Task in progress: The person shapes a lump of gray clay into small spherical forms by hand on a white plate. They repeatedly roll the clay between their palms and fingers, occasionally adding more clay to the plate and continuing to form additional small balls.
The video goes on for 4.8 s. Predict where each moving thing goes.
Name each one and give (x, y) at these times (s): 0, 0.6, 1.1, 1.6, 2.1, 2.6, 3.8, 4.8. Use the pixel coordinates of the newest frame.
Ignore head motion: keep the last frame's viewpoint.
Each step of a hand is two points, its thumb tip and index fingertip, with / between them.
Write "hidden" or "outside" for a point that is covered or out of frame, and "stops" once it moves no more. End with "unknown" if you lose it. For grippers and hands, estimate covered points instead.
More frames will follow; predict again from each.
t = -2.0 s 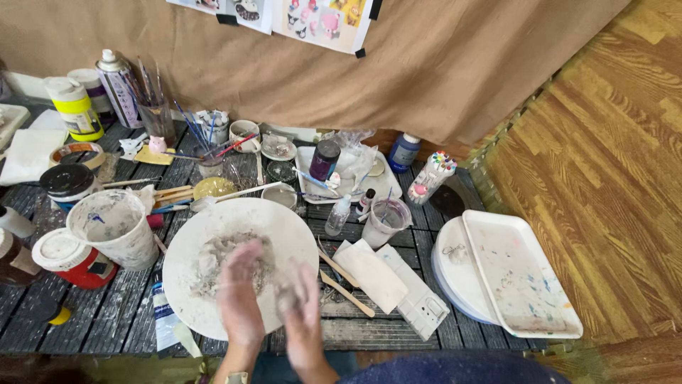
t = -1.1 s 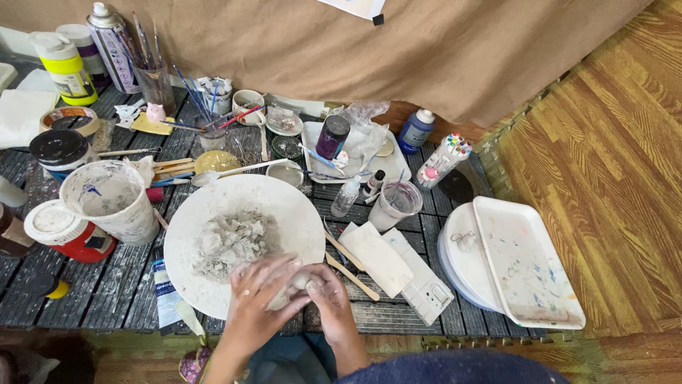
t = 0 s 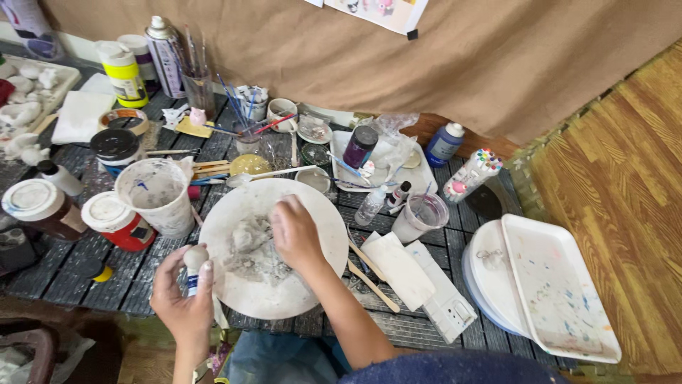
gray clay ball: (195, 257) (204, 256) (205, 258) (245, 258) (239, 260) (254, 265) (301, 279) (300, 285)
left hand: (209, 264)/(188, 249) (215, 263)/(195, 248) (217, 264)/(196, 248) (254, 268)/(236, 250) (249, 270)/(230, 252) (261, 275)/(246, 256) (308, 294)/(295, 255) (307, 293)/(287, 253)
right hand: (274, 220)/(274, 218) (240, 249)/(236, 223) (238, 244)/(247, 188) (313, 233)/(293, 225) (298, 224)/(306, 187) (278, 239)/(276, 215) (306, 278)/(300, 268) (317, 272)/(296, 274)

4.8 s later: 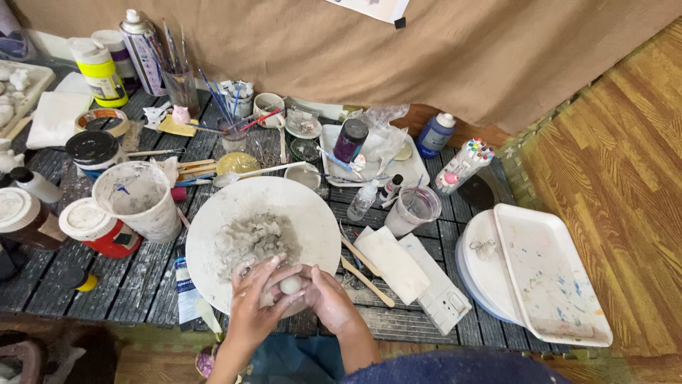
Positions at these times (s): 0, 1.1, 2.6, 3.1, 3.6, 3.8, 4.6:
gray clay ball: (291, 284) (291, 282) (296, 288) (299, 284) (307, 284) (304, 286) (300, 284)
left hand: (298, 292)/(276, 253) (299, 292)/(270, 268) (299, 299)/(278, 266) (300, 296)/(281, 264) (300, 299)/(286, 269) (302, 297)/(283, 261) (304, 296)/(282, 260)
right hand: (309, 270)/(287, 273) (311, 273)/(300, 266) (301, 285)/(292, 278) (303, 287)/(296, 267) (294, 291)/(290, 277) (298, 291)/(290, 281) (317, 275)/(294, 273)

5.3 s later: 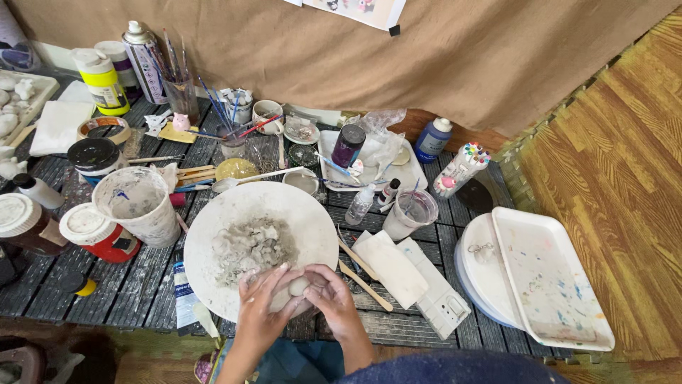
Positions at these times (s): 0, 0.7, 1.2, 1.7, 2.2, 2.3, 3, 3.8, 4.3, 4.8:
gray clay ball: (299, 286) (317, 253) stops
gray clay ball: hidden hidden hidden (224, 236) (210, 256) (190, 263) (307, 270) hidden hidden hidden
left hand: (303, 299)/(285, 263) (275, 290)/(256, 259) (232, 256)/(207, 227) (227, 246)/(215, 228) (216, 257)/(210, 247) (197, 261)/(195, 251) (282, 294)/(255, 261) (251, 308)/(284, 260) (274, 278)/(311, 241) (231, 287)/(287, 233)
right hand: (307, 289)/(306, 271) (327, 253)/(326, 245) (256, 252)/(252, 231) (234, 242)/(227, 221) (234, 246)/(225, 225) (235, 244)/(227, 224) (296, 267)/(294, 260) (293, 316)/(295, 275) (297, 310)/(312, 261) (269, 294)/(291, 259)

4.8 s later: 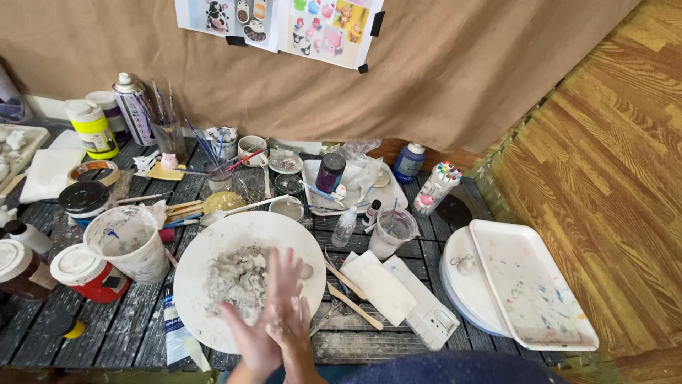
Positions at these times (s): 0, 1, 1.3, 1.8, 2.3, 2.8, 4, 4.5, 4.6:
gray clay ball: hidden hidden hidden hidden hidden (292, 314) (308, 311) (313, 294) (312, 290)
left hand: (220, 312)/(274, 257) (229, 338)/(284, 267) (219, 328)/(269, 269) (245, 314)/(285, 283) (229, 302)/(282, 268) (275, 322)/(284, 274) (306, 320)/(298, 297) (298, 315)/(285, 286) (298, 315)/(284, 286)
right hand: (259, 320)/(279, 283) (266, 347)/(310, 293) (235, 317)/(279, 273) (261, 326)/(284, 285) (258, 316)/(278, 253) (329, 277)/(326, 240) (302, 316)/(300, 302) (306, 298)/(314, 286) (306, 296)/(318, 286)

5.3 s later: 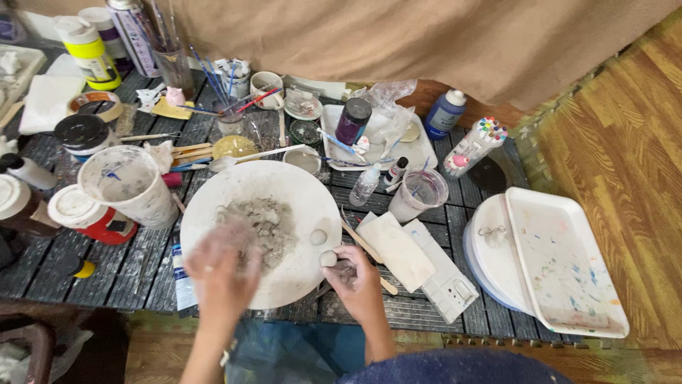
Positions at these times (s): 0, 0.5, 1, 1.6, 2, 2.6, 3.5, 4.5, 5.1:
gray clay ball: (328, 258) (304, 258) (308, 255) (310, 254) (304, 258) (314, 257) hidden hidden hidden
left hand: (262, 251)/(251, 227) (228, 234)/(220, 212) (186, 236)/(180, 222) (248, 219)/(239, 199) (217, 248)/(247, 227) (231, 246)/(236, 229) (303, 303)/(301, 288) (256, 266)/(285, 238) (211, 367)/(211, 277)
right hand: (322, 269)/(332, 250) (301, 272)/(305, 248) (304, 269)/(310, 245) (303, 268)/(306, 246) (297, 271)/(300, 250) (305, 267)/(310, 246) (307, 256)/(297, 267) (283, 307)/(291, 258) (272, 363)/(266, 283)

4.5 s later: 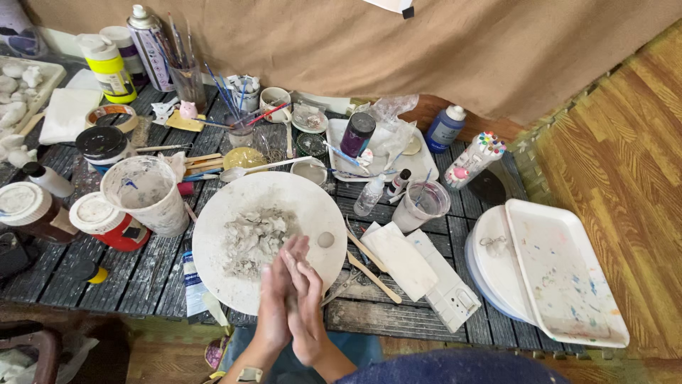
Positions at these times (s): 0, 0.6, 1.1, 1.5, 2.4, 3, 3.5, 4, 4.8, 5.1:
gray clay ball: hidden hidden (311, 312) (312, 300) (310, 295) (308, 291) hidden hidden (294, 290) (303, 292)
left hand: (266, 267)/(293, 241) (224, 362)/(227, 274) (252, 310)/(294, 250) (250, 309)/(289, 248) (264, 277)/(287, 236) (251, 263)/(311, 237) (235, 282)/(289, 245) (234, 275)/(286, 230) (213, 288)/(261, 224) (261, 261)/(312, 235)
right hand: (292, 307)/(299, 260) (280, 362)/(276, 284) (300, 301)/(310, 244) (299, 291)/(315, 238) (280, 286)/(302, 237) (287, 319)/(299, 260) (270, 315)/(288, 251) (254, 323)/(272, 253) (273, 312)/(305, 233) (314, 288)/(326, 229)

